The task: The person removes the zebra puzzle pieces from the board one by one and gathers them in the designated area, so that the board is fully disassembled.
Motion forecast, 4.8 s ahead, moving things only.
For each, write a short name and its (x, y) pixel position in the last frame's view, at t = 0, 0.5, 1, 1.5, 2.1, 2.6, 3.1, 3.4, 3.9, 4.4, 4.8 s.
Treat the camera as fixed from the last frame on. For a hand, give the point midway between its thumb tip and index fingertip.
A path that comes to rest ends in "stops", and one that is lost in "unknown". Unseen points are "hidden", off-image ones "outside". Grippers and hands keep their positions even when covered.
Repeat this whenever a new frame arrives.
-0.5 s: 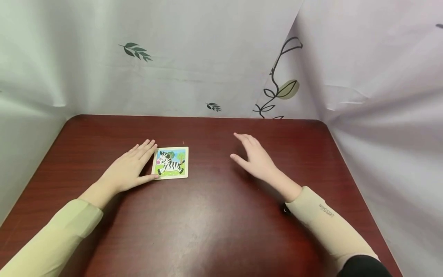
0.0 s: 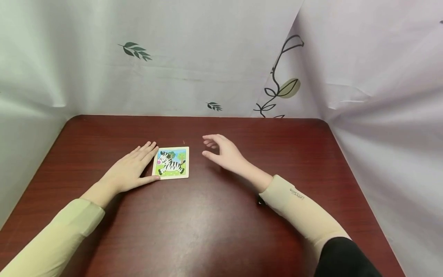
blue corner puzzle piece with zebra ears: (163, 155) (163, 155) (163, 155) (163, 155) (164, 154) (163, 153) (164, 153) (163, 153) (175, 140) (203, 141) (209, 143)
right hand: (199, 145) (173, 146) (162, 150) (158, 153) (158, 154) (158, 153) (157, 153) (157, 150) (170, 138) (198, 138) (205, 141)

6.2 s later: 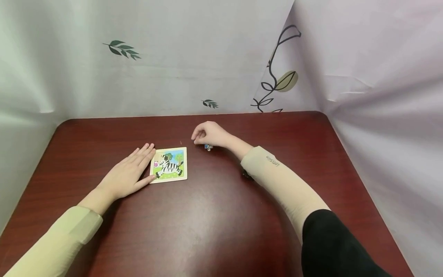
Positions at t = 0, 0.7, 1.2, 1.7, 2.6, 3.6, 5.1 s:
right hand: (189, 142) (163, 153) (159, 155) stops

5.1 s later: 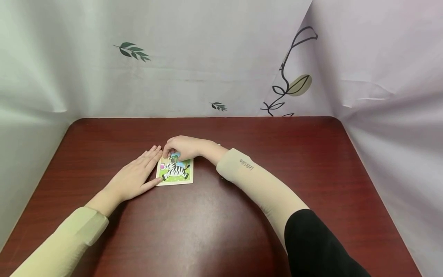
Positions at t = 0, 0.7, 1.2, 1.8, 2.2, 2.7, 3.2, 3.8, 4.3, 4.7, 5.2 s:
puzzle piece with dark green tree: (174, 157) (175, 157) (175, 156) (175, 156) (175, 156) (172, 155) (187, 145) (222, 144) (234, 147) stops
right hand: (167, 158) (167, 157) (168, 158) (169, 158) (169, 158) (167, 155) (183, 144) (218, 142) (231, 144) stops

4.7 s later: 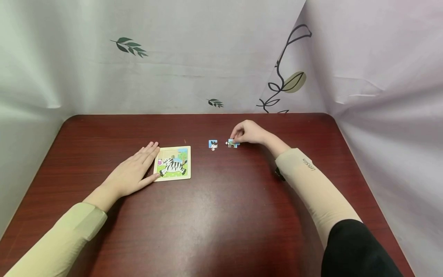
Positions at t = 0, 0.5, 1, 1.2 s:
right hand: (230, 141) (229, 141) (225, 133) (215, 133)

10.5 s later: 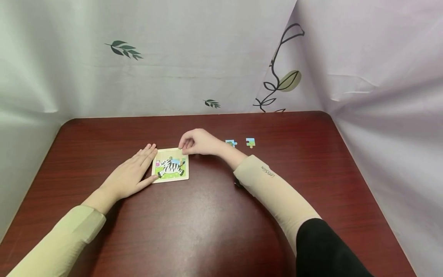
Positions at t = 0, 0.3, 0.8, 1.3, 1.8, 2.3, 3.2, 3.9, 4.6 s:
right hand: (177, 152) (167, 158) (158, 163) (155, 164) (156, 165) (156, 165) (156, 164) (155, 167) (155, 169)

